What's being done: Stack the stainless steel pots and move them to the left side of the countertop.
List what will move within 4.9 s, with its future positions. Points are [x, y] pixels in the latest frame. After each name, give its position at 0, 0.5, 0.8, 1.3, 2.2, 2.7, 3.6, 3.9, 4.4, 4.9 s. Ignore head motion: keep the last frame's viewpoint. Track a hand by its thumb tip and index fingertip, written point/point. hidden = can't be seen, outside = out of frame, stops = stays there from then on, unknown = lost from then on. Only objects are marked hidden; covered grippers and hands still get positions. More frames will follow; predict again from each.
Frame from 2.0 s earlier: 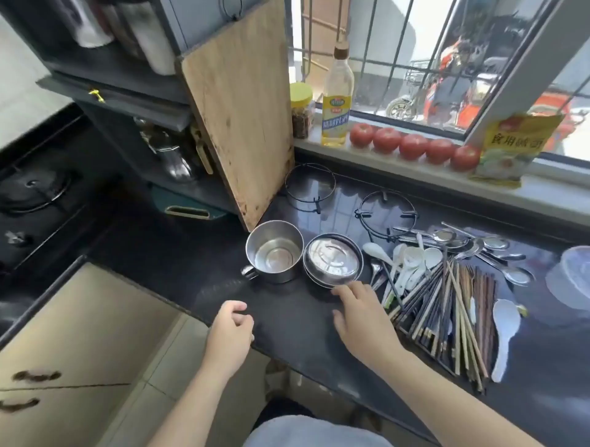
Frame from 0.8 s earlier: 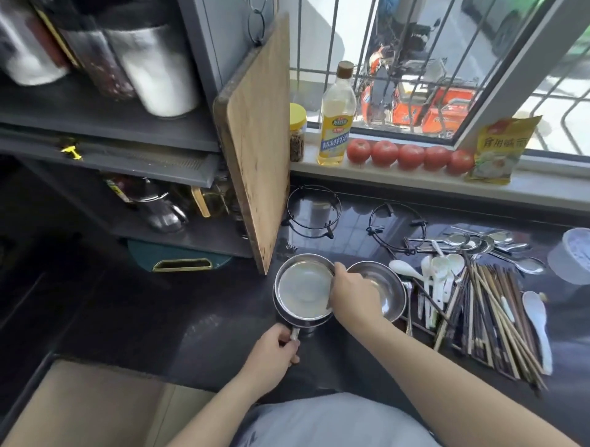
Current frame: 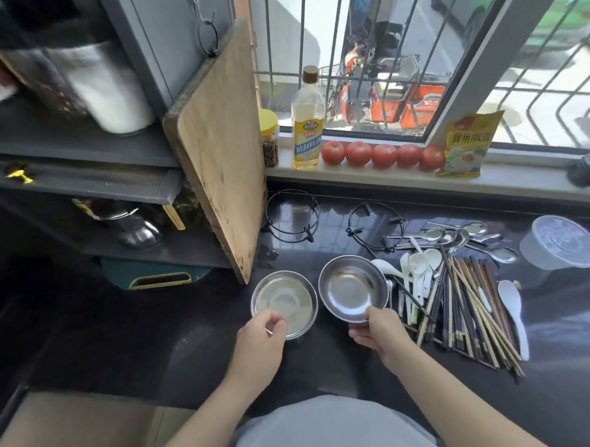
stainless steel pot with handle: [284, 307] [284, 307] [284, 307] [269, 319] hidden hidden hidden hidden hidden [288, 308]
domed stainless steel lid: [353, 288] [319, 288] [308, 286] [276, 307] [293, 300] [293, 298] [291, 294] [291, 293] [292, 293] [289, 301]
black wire ring stand: [376, 227] [376, 227] [376, 227] [376, 227] [376, 224] [365, 224] [293, 209] [294, 211] [294, 212] [293, 221]
left hand: [280, 322]/[286, 325] [312, 321]/[329, 319] [274, 322]/[283, 326] [248, 330]/[258, 319] [306, 322]/[282, 266] [307, 323]/[283, 265] [306, 321]/[284, 263] [307, 320]/[283, 263] [307, 320]/[284, 263] [263, 320]/[264, 336]
right hand: [369, 315]/[359, 317] [332, 299]/[328, 269] [323, 284]/[324, 266] [277, 311]/[285, 296] [392, 248]/[387, 242] [378, 244]/[375, 245] [309, 227]/[310, 229] [315, 235]/[311, 232] [311, 232]/[311, 218] [328, 277]/[321, 275]

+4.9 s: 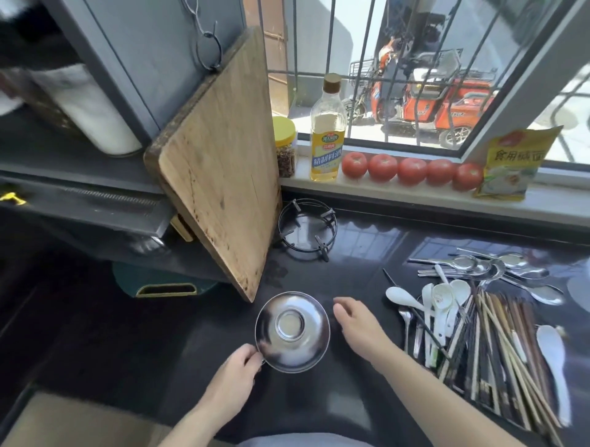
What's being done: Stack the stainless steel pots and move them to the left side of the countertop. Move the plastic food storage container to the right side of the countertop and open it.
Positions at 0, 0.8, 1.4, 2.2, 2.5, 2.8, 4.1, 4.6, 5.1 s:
stainless steel pot with handle: [290, 339] [298, 300] [308, 228] [314, 224] stops
domed stainless steel lid: [292, 331] [298, 292] [307, 202] [300, 198] stops
round clear plastic tub with lid: [581, 284] [581, 284] [581, 284] [581, 284] outside [583, 269] [359, 222] stops
left hand: [262, 352]/[262, 368] [270, 316]/[273, 333] [293, 228]/[301, 237] [430, 317]/[433, 319] [477, 349]/[484, 355] [493, 350]/[497, 358] [455, 329]/[457, 336] outside outside
right hand: [337, 307]/[330, 303] [294, 223]/[294, 204] [399, 263]/[393, 259] [580, 341]/[565, 345] outside outside [535, 385]/[520, 386] outside outside

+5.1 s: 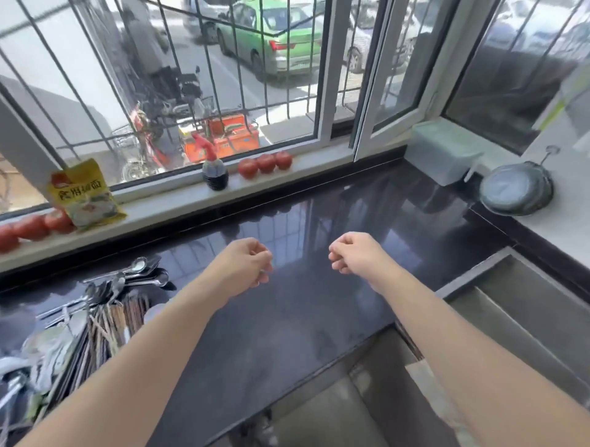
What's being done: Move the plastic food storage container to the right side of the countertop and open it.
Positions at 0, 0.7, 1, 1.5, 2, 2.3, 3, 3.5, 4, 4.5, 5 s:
rectangular translucent food container: [441, 158] [441, 158] [441, 158] [441, 155] [430, 181] [339, 223] [278, 269] [317, 253] [330, 248] [322, 251] [326, 246]
mint green container lid: [448, 139] [448, 139] [448, 139] [448, 136] [443, 159] [344, 208] [271, 256] [314, 236] [328, 235] [327, 221] [423, 227]
left hand: [268, 253]/[269, 261] [356, 170]/[359, 176] [375, 168]/[376, 173] [368, 171]/[370, 175] [359, 194]/[362, 199] [293, 240]/[296, 241] [224, 309]/[231, 295] [260, 308]/[242, 286] [319, 270]/[293, 235] [319, 254]/[297, 231] [315, 270]/[301, 233]
right hand: [339, 245]/[331, 252] [425, 186]/[419, 189] [431, 181]/[428, 180] [455, 160]/[454, 148] [447, 184]/[448, 176] [378, 234]/[373, 223] [297, 279]/[286, 268] [301, 279]/[297, 257] [324, 267]/[320, 267] [321, 240]/[322, 240] [452, 239]/[453, 232]

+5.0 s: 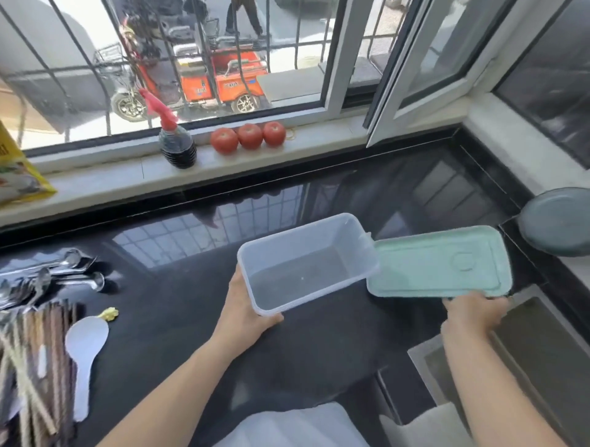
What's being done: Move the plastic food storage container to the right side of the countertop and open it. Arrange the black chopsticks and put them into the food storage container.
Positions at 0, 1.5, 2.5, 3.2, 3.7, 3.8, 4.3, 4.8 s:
rectangular translucent food container: [309, 264] [296, 256] stops
mint green container lid: [439, 264] [319, 324] stops
left hand: [283, 316]/[272, 262] outside outside outside outside outside outside outside
right hand: [476, 295]/[479, 284] [162, 376]/[162, 386] outside outside outside outside [5, 432]/[9, 443] [22, 421]/[24, 426]

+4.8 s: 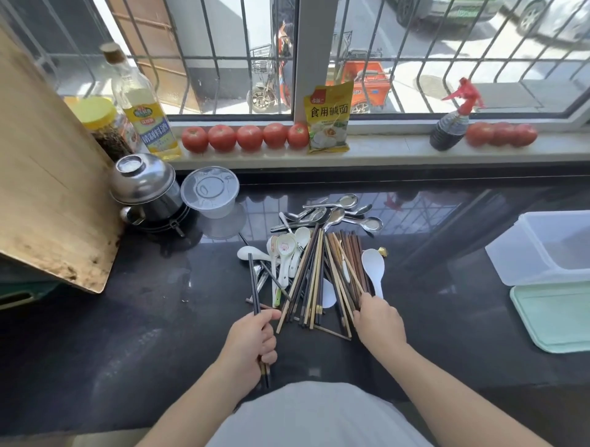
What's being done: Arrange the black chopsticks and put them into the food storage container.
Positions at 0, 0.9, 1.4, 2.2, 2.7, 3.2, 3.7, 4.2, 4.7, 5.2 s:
bunch of black chopsticks: [258, 315] [245, 322] [270, 304] [256, 313] [237, 320] [257, 309] [218, 327] [252, 297] [226, 324] [232, 319]
left hand: [274, 315]/[280, 315] [254, 320]/[262, 323] [278, 300]/[290, 304] [263, 306]/[276, 308] [248, 315]/[254, 317] [264, 306]/[275, 305] [231, 322]/[235, 321] [260, 291]/[271, 290] [238, 317]/[239, 317] [245, 313]/[246, 312]
right hand: [361, 307]/[363, 310] [350, 313]/[347, 311] [278, 325]/[280, 339] [309, 321]/[316, 340] [323, 305]/[334, 318] [276, 337]/[284, 348] [293, 295]/[296, 299] [282, 331]/[298, 345] [313, 315]/[318, 320] [316, 302]/[322, 312]

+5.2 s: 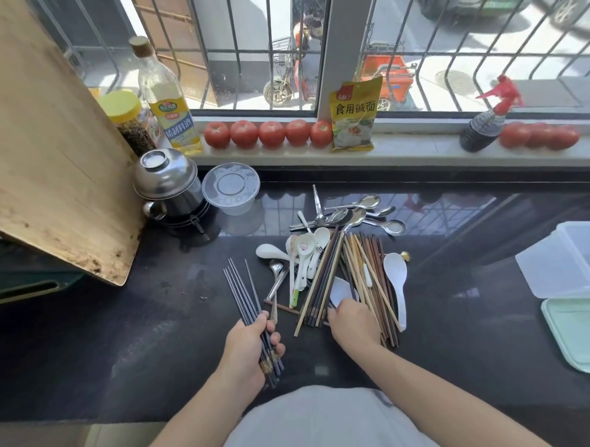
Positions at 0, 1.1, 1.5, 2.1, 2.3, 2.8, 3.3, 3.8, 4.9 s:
bunch of black chopsticks: [252, 320] [264, 320] [259, 322] [248, 324] [250, 330] [253, 324] [267, 311] [238, 330] [534, 275]
light wooden chopstick: hidden [328, 282] [328, 282] [334, 275] [342, 275] [338, 276] [350, 288] stops
left hand: [265, 314]/[267, 313] [277, 318]/[279, 314] [275, 312]/[277, 318] [264, 319]/[259, 324] [266, 323]/[260, 327] [269, 318]/[267, 320] [282, 304]/[287, 304] [254, 318]/[250, 320] [549, 280]/[544, 303]
right hand: [336, 306]/[342, 316] [347, 304]/[361, 310] [342, 310]/[346, 330] [329, 313]/[335, 308] [328, 310]/[338, 311] [343, 306]/[340, 307] [400, 276]/[397, 296] [314, 306]/[321, 326] [580, 293]/[553, 296]

